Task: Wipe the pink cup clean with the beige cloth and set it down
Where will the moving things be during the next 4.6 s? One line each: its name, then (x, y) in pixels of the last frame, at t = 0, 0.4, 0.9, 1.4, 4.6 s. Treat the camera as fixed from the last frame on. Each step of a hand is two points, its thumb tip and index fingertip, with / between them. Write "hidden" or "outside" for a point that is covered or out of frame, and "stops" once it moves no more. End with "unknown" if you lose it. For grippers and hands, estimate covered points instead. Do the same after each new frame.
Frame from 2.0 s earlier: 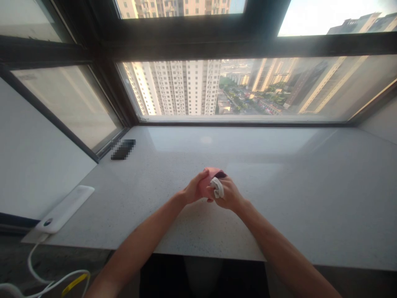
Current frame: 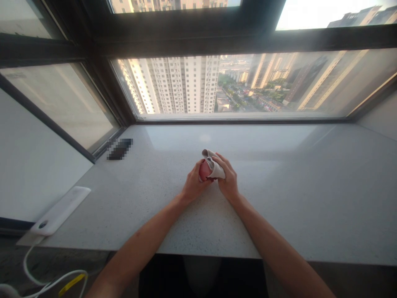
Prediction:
beige cloth: (213, 166) (210, 169) (205, 174) (207, 171) (200, 171)
left hand: (213, 179)/(206, 160) (208, 178)/(205, 164) (207, 174)/(206, 167) stops
right hand: (220, 173)/(213, 158) (216, 174)/(209, 162) (200, 183)/(196, 166) (206, 177)/(203, 161) (200, 155)/(200, 164)

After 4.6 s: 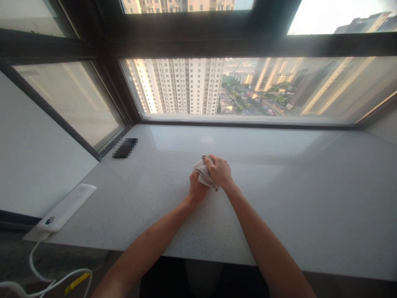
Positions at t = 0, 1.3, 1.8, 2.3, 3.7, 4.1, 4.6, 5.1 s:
beige cloth: (205, 173) (201, 171) (202, 173) (219, 177) (221, 178) (215, 171) (224, 176) (218, 176)
right hand: (206, 158)/(206, 166) (204, 161)/(201, 166) (205, 164)/(200, 165) (223, 160)/(215, 168) (220, 162)/(215, 168) (220, 160)/(217, 167) (225, 159)/(221, 167) (221, 159)/(212, 165)

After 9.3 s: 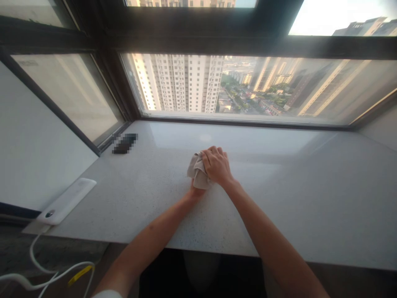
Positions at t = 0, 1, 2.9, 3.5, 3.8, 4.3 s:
beige cloth: (199, 170) (218, 172) (218, 168) (205, 169) (207, 167) (212, 165)
right hand: (203, 153)/(199, 154) (216, 157)/(213, 162) (221, 160)/(212, 157) (208, 164)/(202, 157) (214, 163)/(207, 157) (218, 162)/(208, 156)

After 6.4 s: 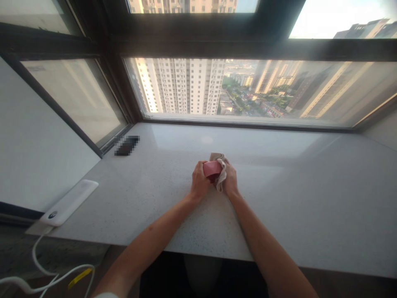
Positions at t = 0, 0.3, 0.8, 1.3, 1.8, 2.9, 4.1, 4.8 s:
beige cloth: (221, 171) (213, 167) (220, 173) (209, 170) (211, 170) (218, 166) (209, 170) (208, 170)
right hand: (223, 162)/(214, 160) (217, 164)/(210, 160) (220, 161)/(213, 159) (208, 169)/(203, 162) (216, 166)/(211, 161) (222, 163)/(215, 158) (214, 166)/(208, 162) (211, 166)/(206, 162)

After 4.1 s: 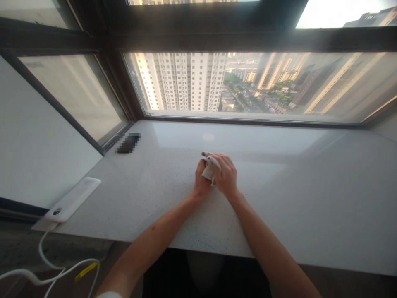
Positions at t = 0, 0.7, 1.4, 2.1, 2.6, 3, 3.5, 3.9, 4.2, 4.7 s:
pink faceted cup: hidden hidden (214, 169) (213, 168) (213, 170) (211, 168) (202, 165) (209, 167) (210, 171) (199, 163)
beige cloth: (210, 167) (210, 168) (225, 171) (223, 167) (218, 164) (215, 167) (213, 168) (221, 169) (221, 172) (207, 174)
left hand: (212, 169)/(212, 165) (216, 170)/(212, 164) (213, 171)/(209, 164) (216, 171)/(211, 165) (215, 172)/(213, 163) (212, 173)/(212, 164) (208, 162)/(208, 162) (209, 166)/(209, 158) (209, 169)/(210, 160) (206, 158)/(207, 160)
right hand: (216, 164)/(210, 160) (213, 164)/(208, 160) (227, 159)/(219, 160) (228, 158)/(222, 159) (222, 159)/(216, 159) (222, 162)/(218, 159) (221, 165)/(216, 156) (226, 167)/(221, 154) (224, 172)/(221, 157) (217, 179)/(215, 163)

